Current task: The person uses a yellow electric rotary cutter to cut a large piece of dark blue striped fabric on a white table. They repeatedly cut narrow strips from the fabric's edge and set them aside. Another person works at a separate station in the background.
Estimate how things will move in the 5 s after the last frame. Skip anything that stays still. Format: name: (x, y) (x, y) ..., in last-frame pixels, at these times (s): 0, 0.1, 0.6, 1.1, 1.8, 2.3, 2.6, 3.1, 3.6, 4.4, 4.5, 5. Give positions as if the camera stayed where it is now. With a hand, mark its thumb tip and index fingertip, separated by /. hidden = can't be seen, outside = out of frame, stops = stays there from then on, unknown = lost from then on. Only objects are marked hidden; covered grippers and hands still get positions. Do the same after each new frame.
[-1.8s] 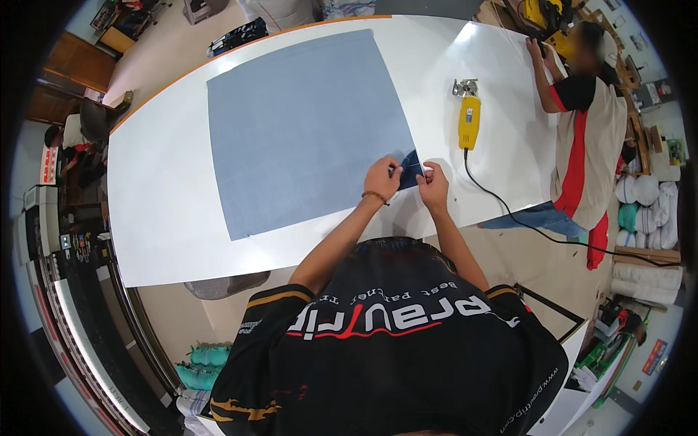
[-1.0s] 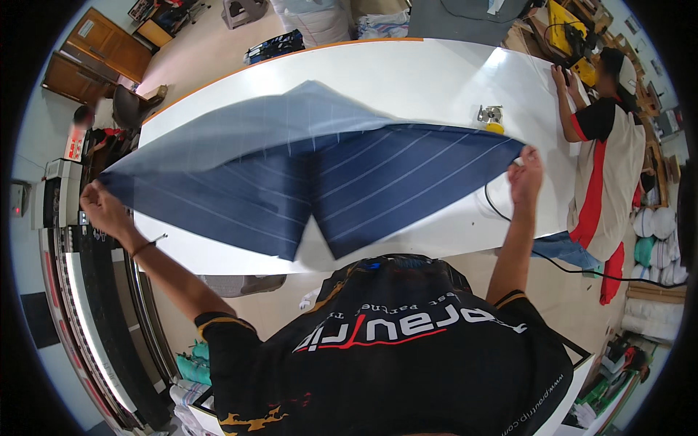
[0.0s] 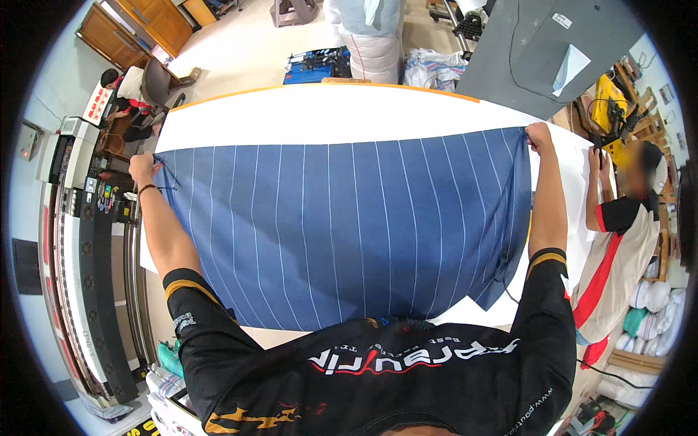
large dark blue striped fabric: (344, 227) (335, 221) (350, 170) (350, 198) (377, 223) (393, 235) stops
yellow electric rotary cutter: (521, 229) (521, 229) (521, 229) (521, 229) (521, 229) (516, 220) (522, 240) (495, 315) (487, 329) (477, 323) stops
left hand: (146, 155)/(151, 161) (139, 151)/(136, 157) (253, 217)/(236, 205) (235, 250)/(205, 239) (256, 263)/(233, 250) (345, 264)/(323, 245) (311, 265)/(287, 253) (296, 263)/(268, 256) (296, 264)/(268, 255) unknown
right hand: (527, 129)/(527, 131) (510, 114)/(508, 120) (466, 227)/(477, 216) (453, 268)/(470, 253) (455, 287)/(471, 274) (503, 214)/(512, 221) (513, 233)/(509, 233) (478, 320)/(495, 313) (468, 339)/(487, 324) (463, 328)/(482, 317) stops

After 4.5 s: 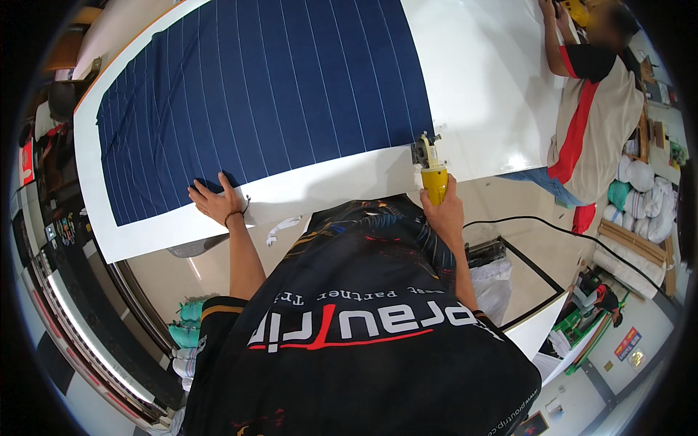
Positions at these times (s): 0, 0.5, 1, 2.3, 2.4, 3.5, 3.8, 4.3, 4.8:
yellow electric rotary cutter: (434, 180) (433, 175) (433, 170) (426, 113) (427, 114) (413, 48) (408, 35) (401, 11) outside
right hand: (424, 191)/(446, 175) (425, 186)/(446, 170) (425, 183)/(446, 166) (418, 126)/(439, 114) (418, 125)/(438, 113) (406, 62)/(427, 53) (402, 48)/(423, 41) (394, 23)/(417, 16) outside

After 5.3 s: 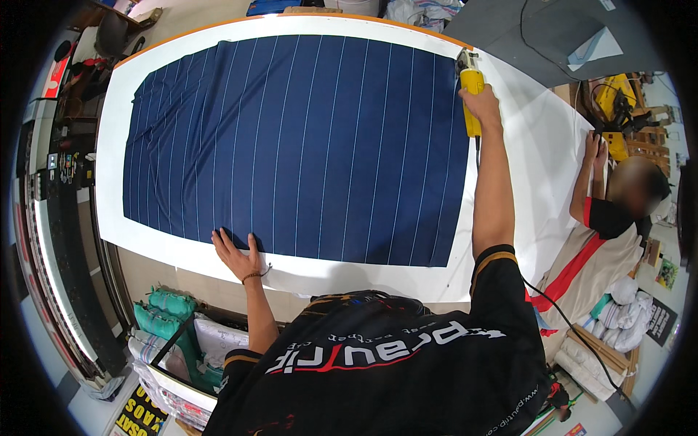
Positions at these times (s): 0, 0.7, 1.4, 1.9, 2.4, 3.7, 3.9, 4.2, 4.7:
yellow electric rotary cutter: (471, 85) (475, 79) (454, 275) (412, 302) (415, 297) (425, 272) (427, 263) (431, 246) (437, 219)
right hand: (460, 91)/(483, 90) (464, 84)/(484, 84) (440, 288)/(455, 266) (398, 314)/(424, 298) (408, 299)/(417, 297) (417, 272)/(424, 275) (420, 262)/(427, 266) (424, 247)/(430, 251) (430, 217)/(435, 227)

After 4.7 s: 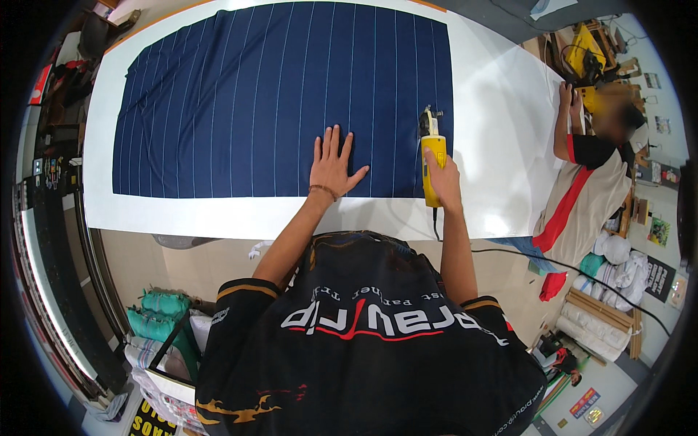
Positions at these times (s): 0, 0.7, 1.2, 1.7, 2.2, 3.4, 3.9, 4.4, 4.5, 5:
large dark blue striped fabric: (284, 102) (284, 102) (284, 102) (284, 102) (284, 102) (262, 111) (271, 112) (282, 103) (289, 98) (289, 98)
yellow electric rotary cutter: (433, 153) (436, 111) (437, 87) (435, 63) (435, 44) (442, 43) (394, 89) (440, 109) (455, 112) (515, 141)
right hand: (427, 149)/(432, 164) (429, 106)/(432, 122) (429, 80)/(433, 98) (427, 57)/(432, 75) (426, 38)/(433, 57) (433, 44)/(432, 45) (389, 105)/(393, 92) (433, 123)/(431, 107) (449, 124)/(446, 109) (511, 150)/(504, 135)

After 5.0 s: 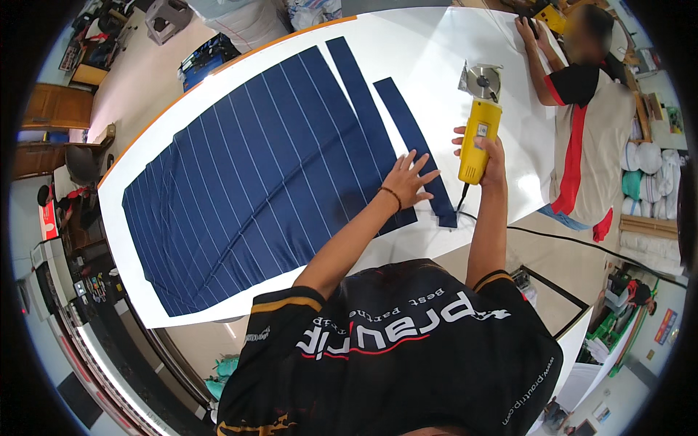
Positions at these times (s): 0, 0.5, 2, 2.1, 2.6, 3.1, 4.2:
large dark blue striped fabric: (260, 183) (260, 183) (266, 180) (270, 171) (271, 168) (272, 169) (273, 180)
yellow electric rotary cutter: (481, 125) (490, 186) (402, 219) (403, 218) (425, 207) (427, 234) (437, 261)
bunch of narrow blue fabric strips: (397, 140) (391, 132) (443, 98) stops
left hand: (426, 195)/(432, 173) (389, 133)/(384, 125) (329, 93)/(295, 78) (335, 82)/(301, 68) (226, 210)/(207, 215) (201, 262)/(187, 268) (332, 203)/(304, 181)
right hand: (478, 140)/(468, 122) (484, 199)/(479, 184) (406, 240)/(396, 219) (406, 239)/(397, 219) (422, 226)/(420, 207) (424, 254)/(423, 234) (429, 276)/(446, 262)

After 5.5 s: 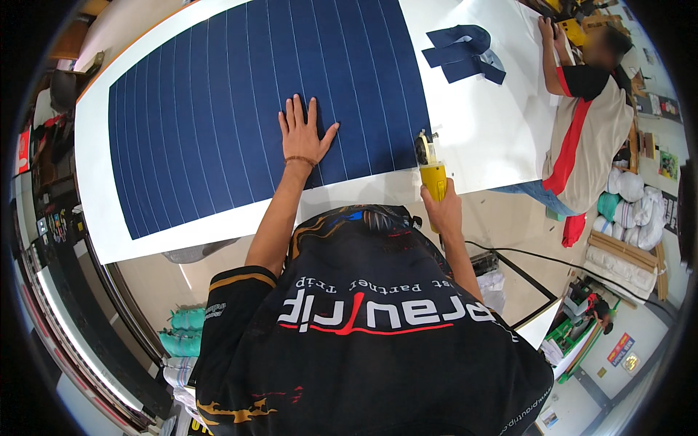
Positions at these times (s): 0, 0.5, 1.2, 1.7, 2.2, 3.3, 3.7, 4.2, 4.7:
yellow electric rotary cutter: (433, 179) (429, 146) (423, 100) (416, 69) (409, 41) outside (422, 5) (441, 194) (412, 217)
right hand: (424, 187)/(439, 184) (420, 155)/(437, 156) (414, 109)/(433, 109) (408, 79)/(428, 79) (400, 48)/(422, 50) (384, 1)/(407, 7) (411, 6)/(416, 13) (430, 209)/(438, 196) (401, 231)/(422, 220)

